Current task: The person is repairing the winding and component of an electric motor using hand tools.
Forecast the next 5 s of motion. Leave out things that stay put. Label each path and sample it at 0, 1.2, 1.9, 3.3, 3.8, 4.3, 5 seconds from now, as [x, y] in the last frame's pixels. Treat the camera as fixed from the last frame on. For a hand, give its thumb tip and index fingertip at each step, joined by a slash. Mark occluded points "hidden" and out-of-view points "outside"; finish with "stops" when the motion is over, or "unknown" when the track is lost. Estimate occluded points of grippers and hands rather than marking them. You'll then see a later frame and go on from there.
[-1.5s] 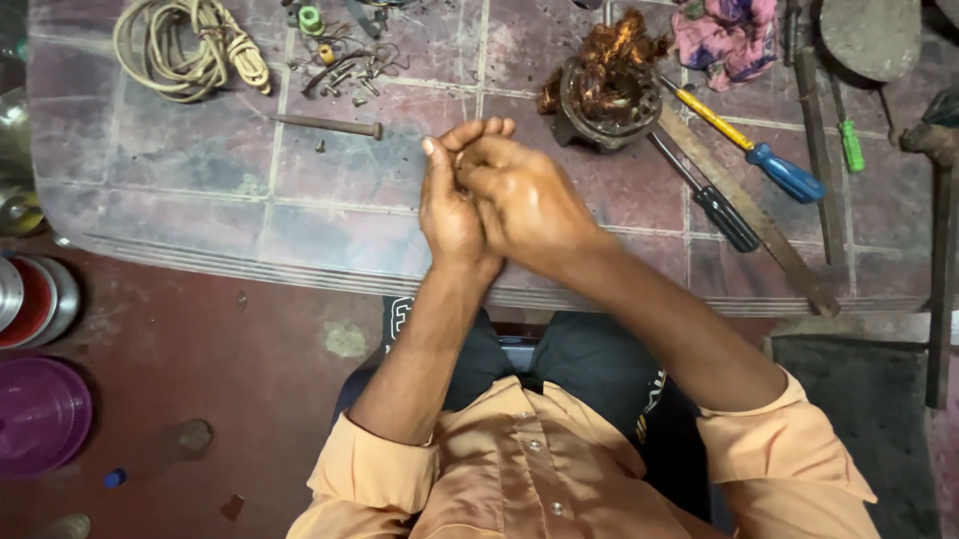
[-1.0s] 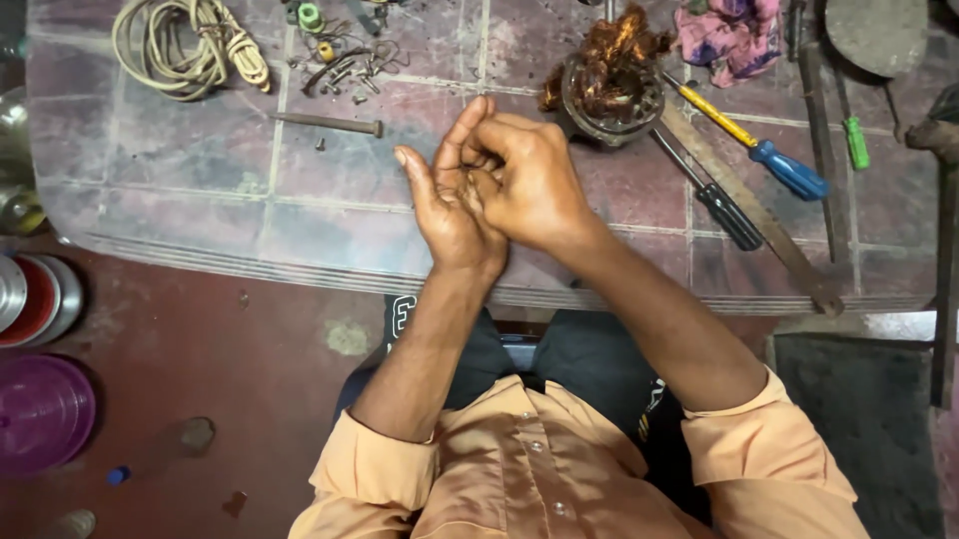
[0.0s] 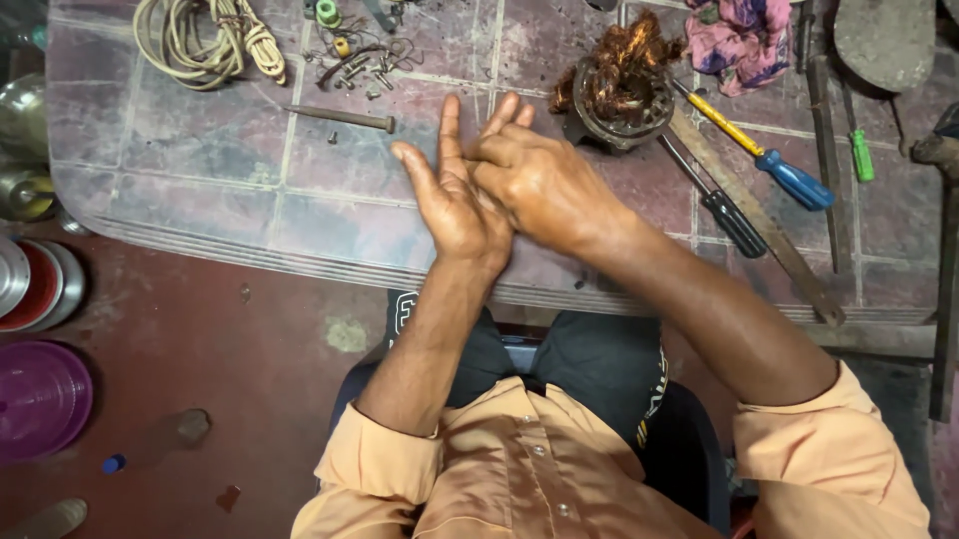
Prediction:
left hand: [396, 149]/[457, 88] [413, 149]/[470, 124] [452, 136]/[491, 118] [480, 139]/[519, 110] [473, 144]/[519, 122] [414, 147]/[514, 90] [382, 168]/[468, 78]
right hand: [491, 190]/[483, 177] [510, 228]/[473, 209] [496, 195]/[485, 185] [521, 208]/[527, 197] [516, 216]/[523, 199] [516, 237]/[500, 218] [511, 228]/[498, 212]

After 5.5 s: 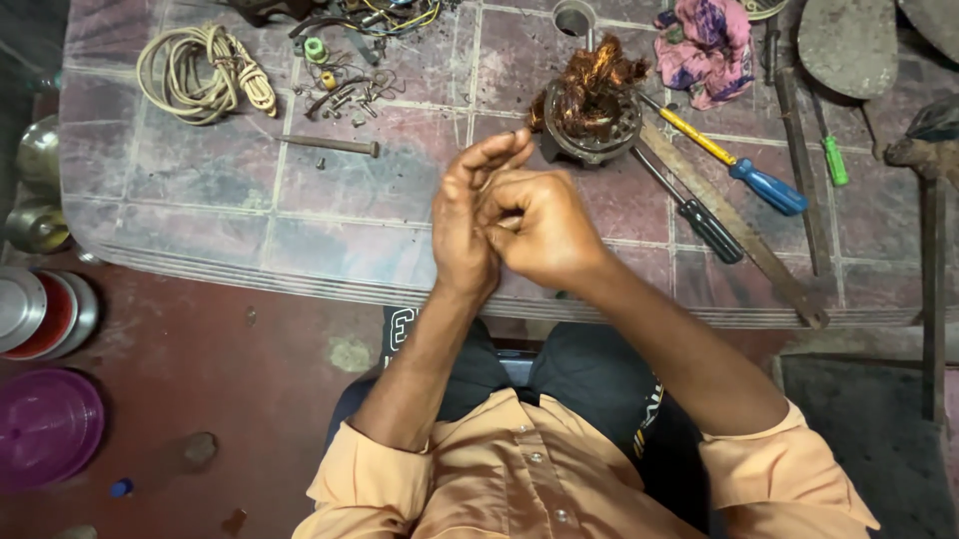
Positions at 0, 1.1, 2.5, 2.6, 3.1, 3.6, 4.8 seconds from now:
left hand: [437, 182]/[502, 142] [383, 164]/[463, 125] [406, 169]/[449, 153] [407, 171]/[446, 153] [398, 172]/[445, 151] [401, 177]/[451, 158] [384, 194]/[444, 140]
right hand: [488, 228]/[486, 222] [464, 213]/[449, 187] [475, 216]/[427, 183] [479, 207]/[444, 175] [461, 229]/[428, 181] [460, 228]/[459, 209] [472, 240]/[454, 214]

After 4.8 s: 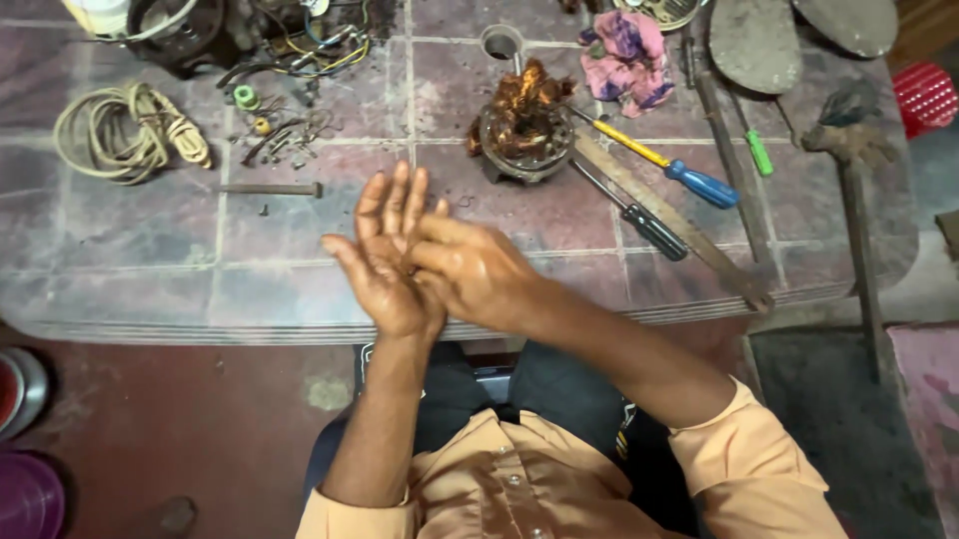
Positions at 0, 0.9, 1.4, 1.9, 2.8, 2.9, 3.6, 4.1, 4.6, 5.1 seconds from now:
left hand: [327, 239]/[385, 178] [359, 209]/[415, 173] [375, 205]/[428, 174] [375, 210]/[424, 185] [489, 60]/[480, 23] [479, 55]/[471, 23] [481, 61]/[462, 38] [500, 52]/[483, 6] [521, 126]/[515, 64] [504, 177]/[521, 58]

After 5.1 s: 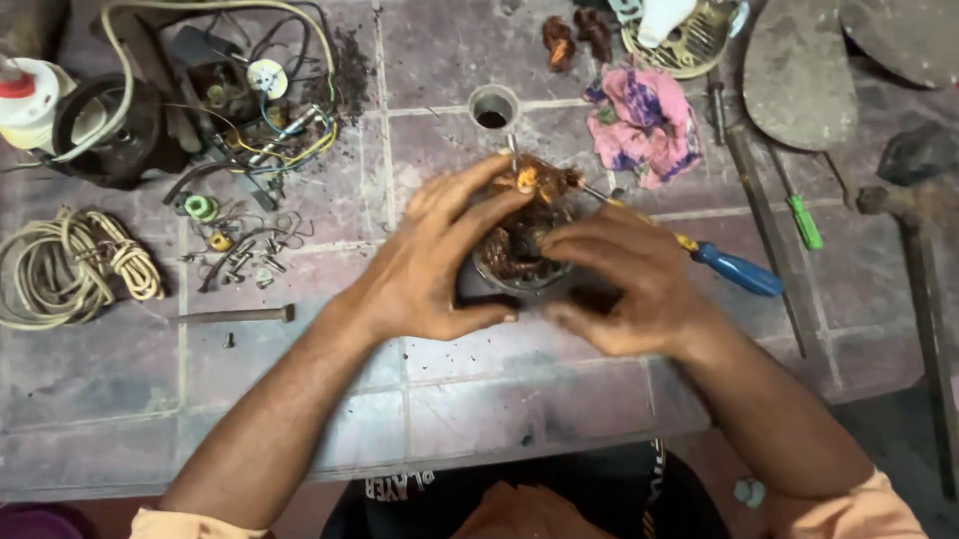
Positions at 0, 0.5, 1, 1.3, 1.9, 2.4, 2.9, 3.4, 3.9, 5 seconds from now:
electric motor with copper windings: [521, 237] [516, 247] [514, 245] [510, 242] [491, 253] [493, 245] [523, 239] [520, 253] [518, 281] [517, 267]
left hand: [507, 311]/[515, 184] [513, 338]/[497, 168] [493, 328]/[498, 177] [487, 318]/[496, 207] [513, 302]/[508, 204] [512, 282]/[502, 228] [529, 271]/[508, 214] [502, 299]/[518, 228] [524, 345]/[528, 231] [534, 360]/[529, 233]
right hand: [549, 304]/[549, 252] [562, 300]/[545, 258] [541, 319]/[542, 249] [555, 288]/[547, 241] [540, 286]/[538, 203] [542, 276]/[546, 188] [550, 268]/[544, 189] [543, 321]/[536, 198] [549, 330]/[533, 215] [555, 304]/[532, 197]

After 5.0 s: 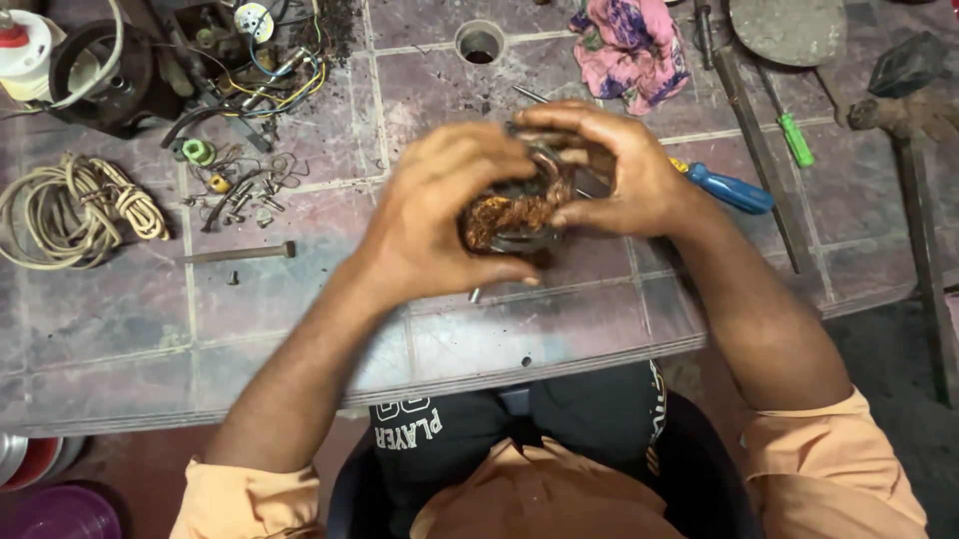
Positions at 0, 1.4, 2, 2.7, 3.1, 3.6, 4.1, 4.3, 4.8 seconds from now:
electric motor with copper windings: [517, 202] [517, 174] [513, 172] [520, 163] [515, 147] [530, 132] [536, 126] [529, 141] [514, 166]
left hand: [535, 286]/[526, 152] [489, 240]/[487, 168] [479, 215]/[465, 144] [481, 183]/[476, 145] [489, 151]/[464, 112] [516, 174]/[466, 152] [504, 196]/[451, 172] [515, 186]/[449, 111] [495, 187]/[476, 148]
right hand: [555, 229]/[529, 124] [528, 219]/[527, 111] [515, 214]/[524, 113] [529, 155]/[526, 126] [511, 201]/[532, 70] [515, 151]/[548, 39] [525, 138]/[561, 38] [524, 159]/[554, 54] [493, 217]/[534, 83]

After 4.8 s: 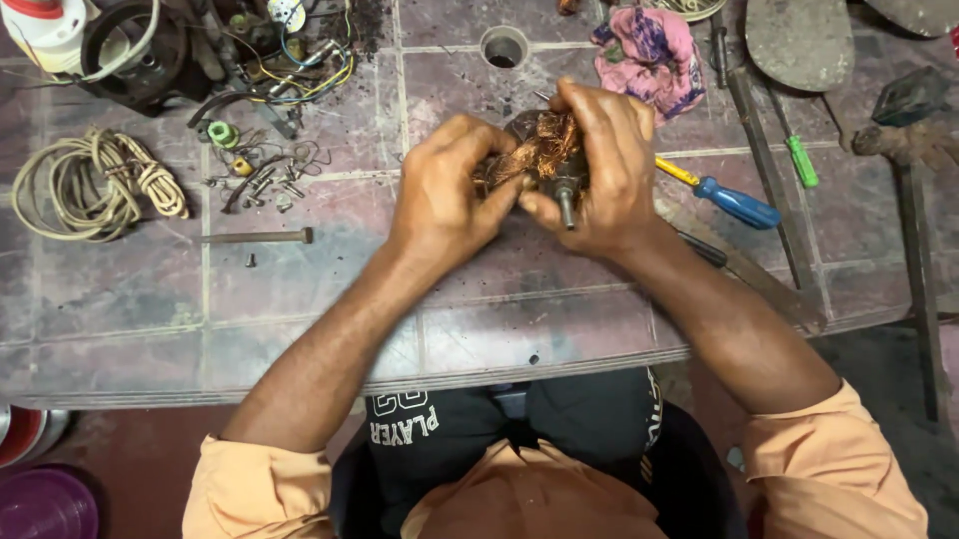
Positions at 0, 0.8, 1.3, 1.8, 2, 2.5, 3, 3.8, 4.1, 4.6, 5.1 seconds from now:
electric motor with copper windings: [542, 162] [530, 160] [549, 153] [583, 110] [542, 150] [554, 155] [547, 197] [532, 190] [506, 189] [490, 175] [491, 173]
left hand: [519, 182]/[506, 142] [513, 198]/[503, 169] [542, 208]/[507, 198] [541, 177]/[495, 126] [564, 207]/[506, 97] [524, 189]/[528, 140] [555, 239]/[562, 139] [551, 201]/[508, 153] [527, 169]/[500, 148] [488, 148]/[489, 107] [473, 167]/[486, 89]
right hand: [522, 208]/[570, 82] [540, 188]/[541, 102] [551, 160]/[556, 76] [629, 82]/[630, 39] [563, 135]/[590, 73] [540, 171]/[575, 79] [546, 223]/[544, 118] [532, 221]/[528, 121] [530, 230]/[507, 140] [513, 222]/[505, 110] [514, 224]/[509, 110]

